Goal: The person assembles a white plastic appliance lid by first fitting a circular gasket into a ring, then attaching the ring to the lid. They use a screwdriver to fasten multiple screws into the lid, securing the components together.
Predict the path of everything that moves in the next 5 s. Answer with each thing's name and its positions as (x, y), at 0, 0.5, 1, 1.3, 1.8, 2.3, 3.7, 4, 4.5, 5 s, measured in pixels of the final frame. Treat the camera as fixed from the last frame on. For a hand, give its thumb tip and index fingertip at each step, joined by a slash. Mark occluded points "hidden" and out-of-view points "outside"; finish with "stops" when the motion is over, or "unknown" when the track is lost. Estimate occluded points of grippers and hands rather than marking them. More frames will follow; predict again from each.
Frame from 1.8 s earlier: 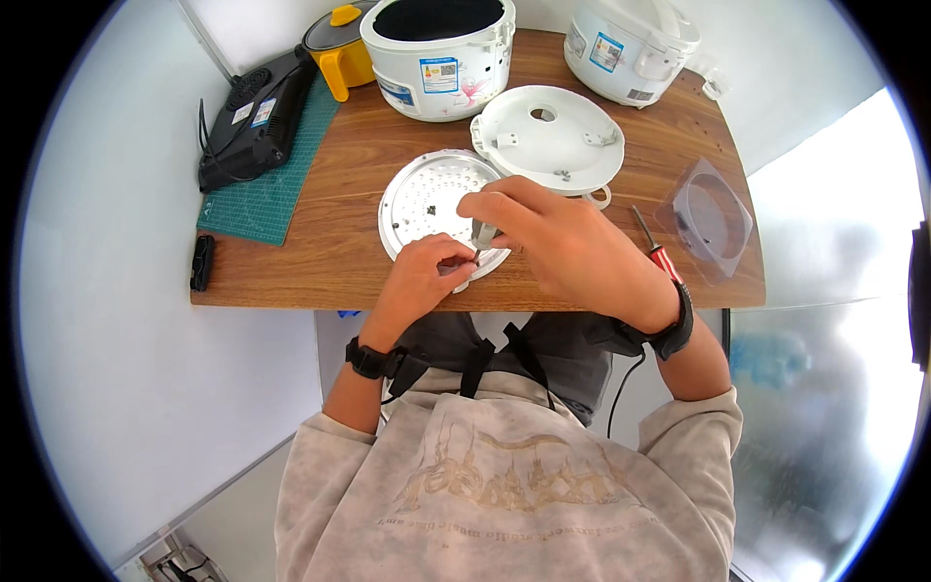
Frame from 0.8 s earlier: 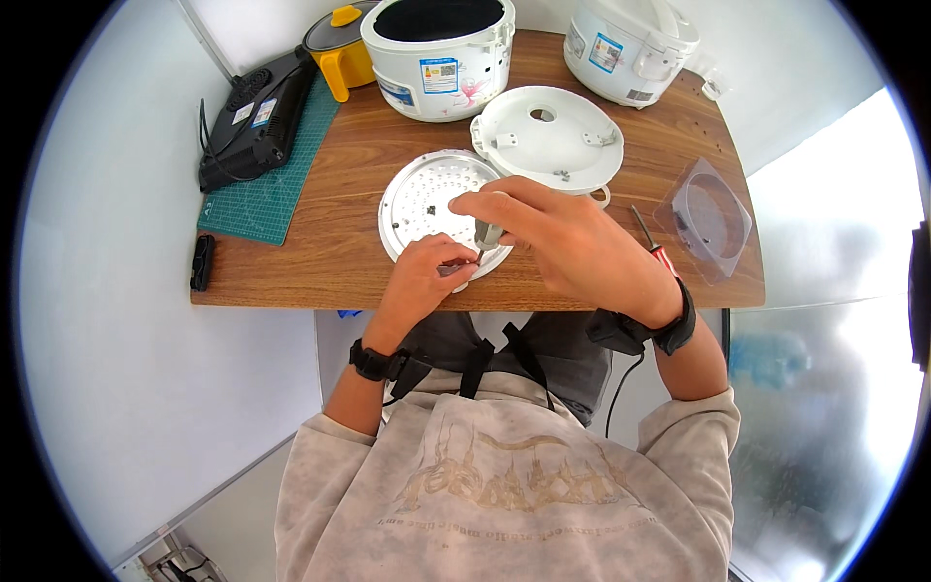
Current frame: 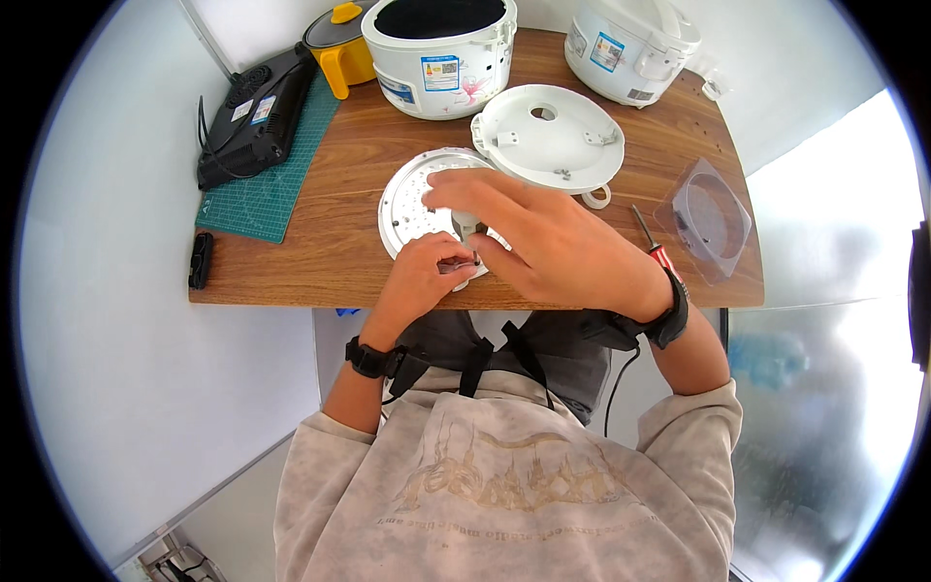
gray-handled screwdriver: (467, 227) (460, 234) (493, 222) (491, 227) (482, 228) (475, 232) (467, 239) (461, 238) stops
right hand: (479, 263)/(440, 209) (477, 280)/(423, 223) (522, 226)/(463, 200) (528, 238)/(470, 204) (518, 242)/(457, 206) (507, 255)/(445, 214) (502, 254)/(431, 225) (476, 282)/(429, 226) (470, 274)/(415, 216) (473, 248)/(421, 221)

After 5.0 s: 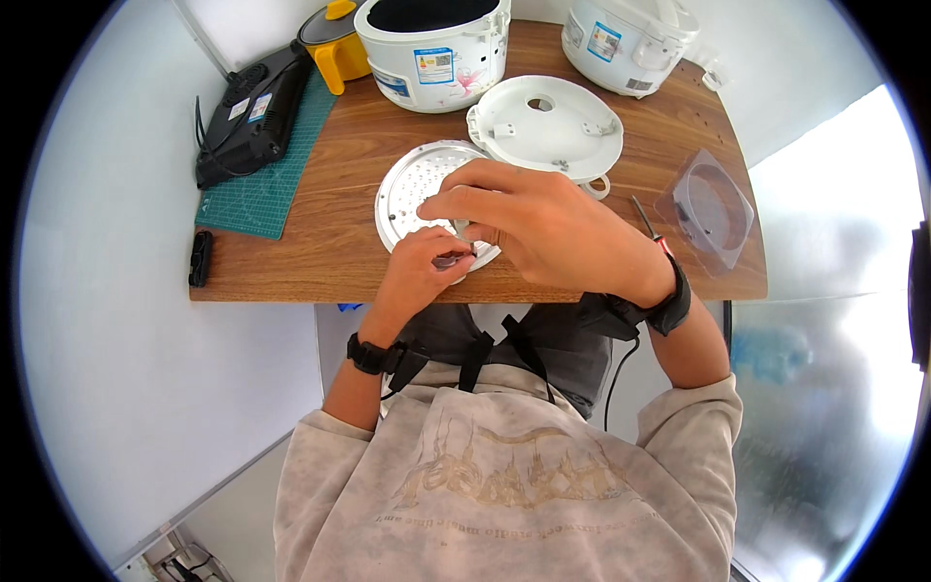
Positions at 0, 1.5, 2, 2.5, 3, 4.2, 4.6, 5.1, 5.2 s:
gray-handled screwdriver: (461, 227) (474, 204) (495, 198) (488, 216) (488, 218) (512, 208) (509, 209) (507, 223) (509, 223)
right hand: (480, 240)/(427, 214) (475, 205)/(460, 168) (504, 185)/(494, 151) (487, 223)/(470, 189) (488, 228)/(463, 194) (520, 219)/(506, 172) (519, 222)/(506, 176) (530, 235)/(488, 187) (535, 234)/(489, 186)

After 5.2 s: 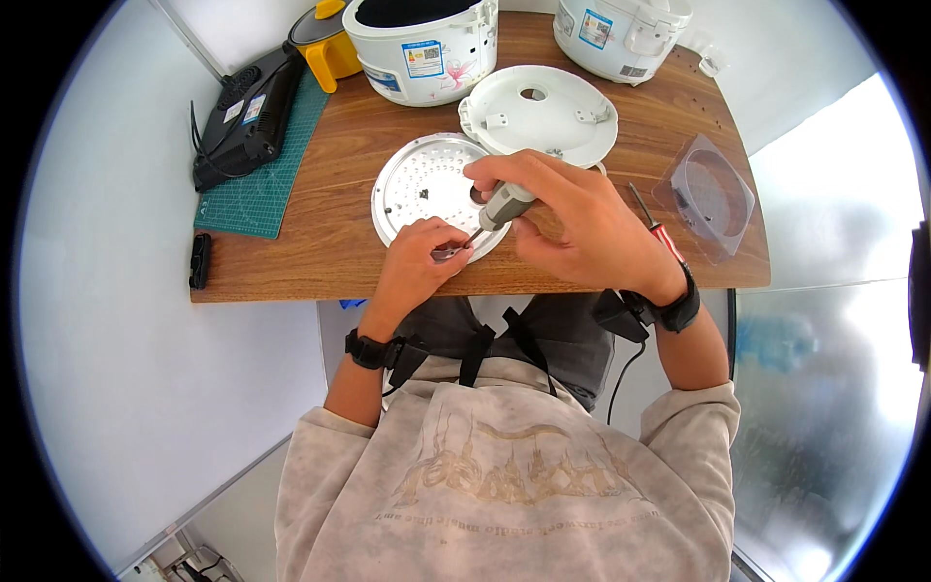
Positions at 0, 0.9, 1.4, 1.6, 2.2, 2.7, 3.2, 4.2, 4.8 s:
gray-handled screwdriver: (498, 211) (500, 208) (499, 208) (501, 203) (494, 201) (488, 204) (481, 207) stops
right hand: (525, 222)/(475, 174) (531, 219)/(477, 165) (525, 218)/(477, 165) (527, 216)/(478, 165) (501, 216)/(460, 160) (503, 214)/(456, 167) (501, 218)/(444, 170) (489, 226)/(430, 182) (499, 225)/(439, 183)

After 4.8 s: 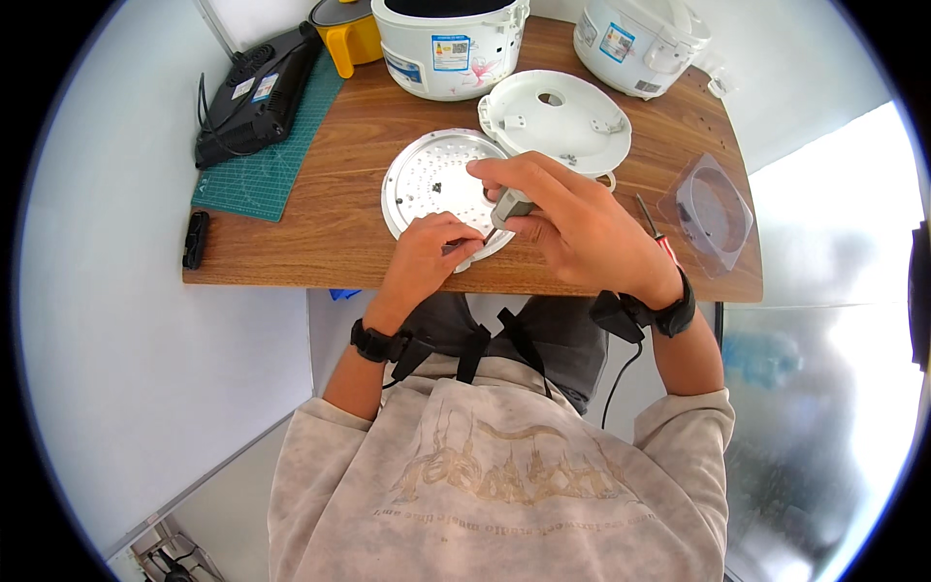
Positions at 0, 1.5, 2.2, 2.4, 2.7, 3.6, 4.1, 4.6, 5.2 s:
gray-handled screwdriver: (506, 208) (514, 205) (518, 207) (518, 205) (518, 204) (543, 193) (558, 199) (574, 210) (573, 210)
right hand: (522, 224)/(472, 175) (533, 216)/(486, 168) (535, 217)/(495, 171) (534, 216)/(495, 170) (531, 216)/(497, 169) (543, 208)/(543, 141) (558, 212)/(573, 154) (580, 213)/(604, 168) (586, 208)/(612, 175)

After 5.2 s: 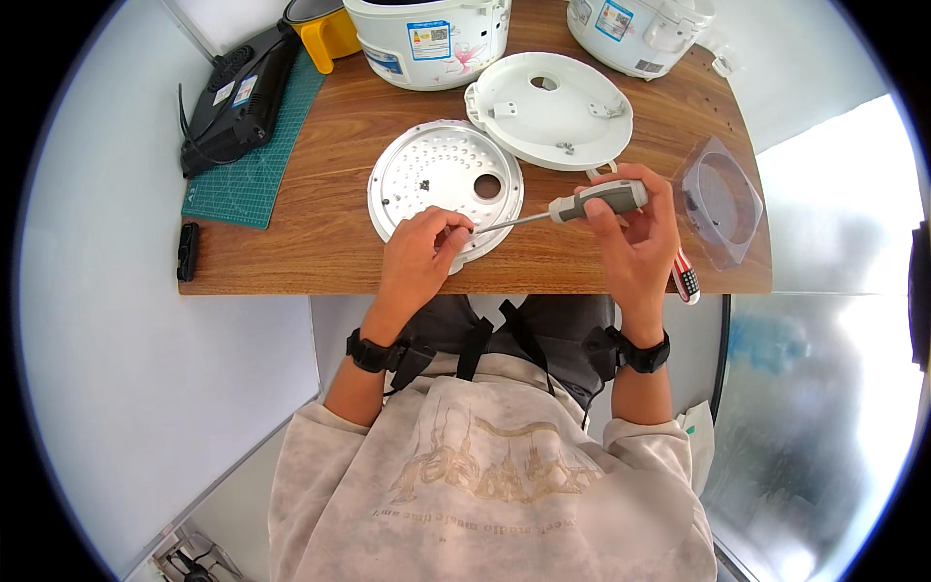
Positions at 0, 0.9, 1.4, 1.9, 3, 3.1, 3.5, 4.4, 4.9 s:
gray-handled screwdriver: (573, 207) (572, 208) (574, 209) (552, 216) (534, 214) (528, 217) (512, 217) (461, 230) (457, 217)
small dark screw: (473, 233) (468, 219) (465, 214) (470, 240) (462, 248) (462, 248) (457, 249) (445, 257) (447, 256)
left hand: (465, 229)/(466, 227) (459, 221)/(459, 217) (457, 220)/(458, 211) (471, 248)/(473, 226) stops
right hand: (587, 204)/(615, 166) (583, 213)/(619, 179) (582, 217)/(622, 180) (550, 234)/(578, 158) (531, 236)/(542, 158) (527, 237)/(533, 159) (511, 234)/(504, 166) (481, 238)/(437, 205) (469, 224)/(443, 191)

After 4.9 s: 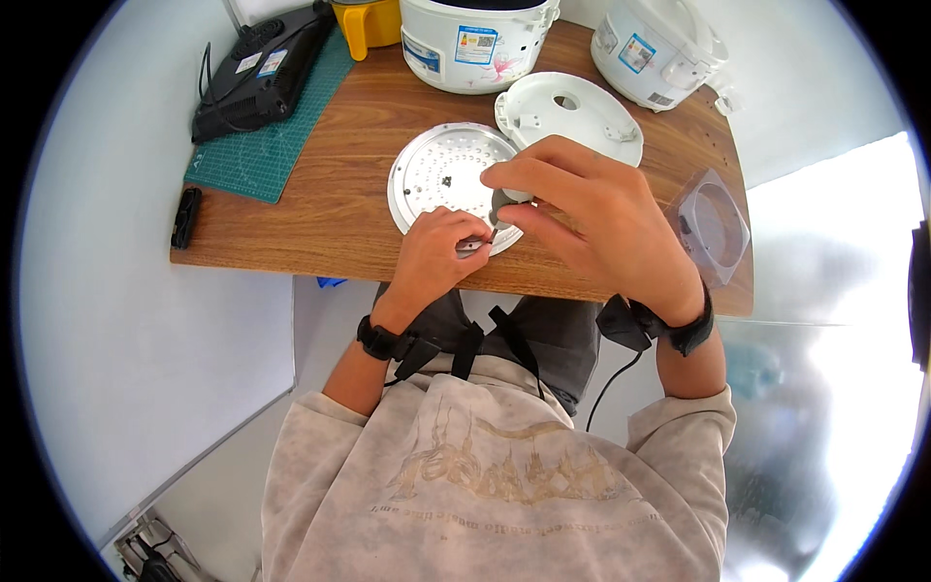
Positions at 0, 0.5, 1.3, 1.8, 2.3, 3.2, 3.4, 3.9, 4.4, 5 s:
gray-handled screwdriver: (505, 207) (507, 195) (510, 202) (508, 205) (498, 210) (507, 196) (509, 204) (523, 200) (507, 198) (515, 195)
right hand: (513, 215)/(496, 180) (498, 202)/(511, 166) (518, 217)/(507, 180) (484, 200)/(526, 183) (511, 223)/(497, 196) (511, 192)/(510, 173) (523, 214)/(512, 189) (502, 190)/(554, 184) (506, 215)/(502, 190) (513, 194)/(529, 174)

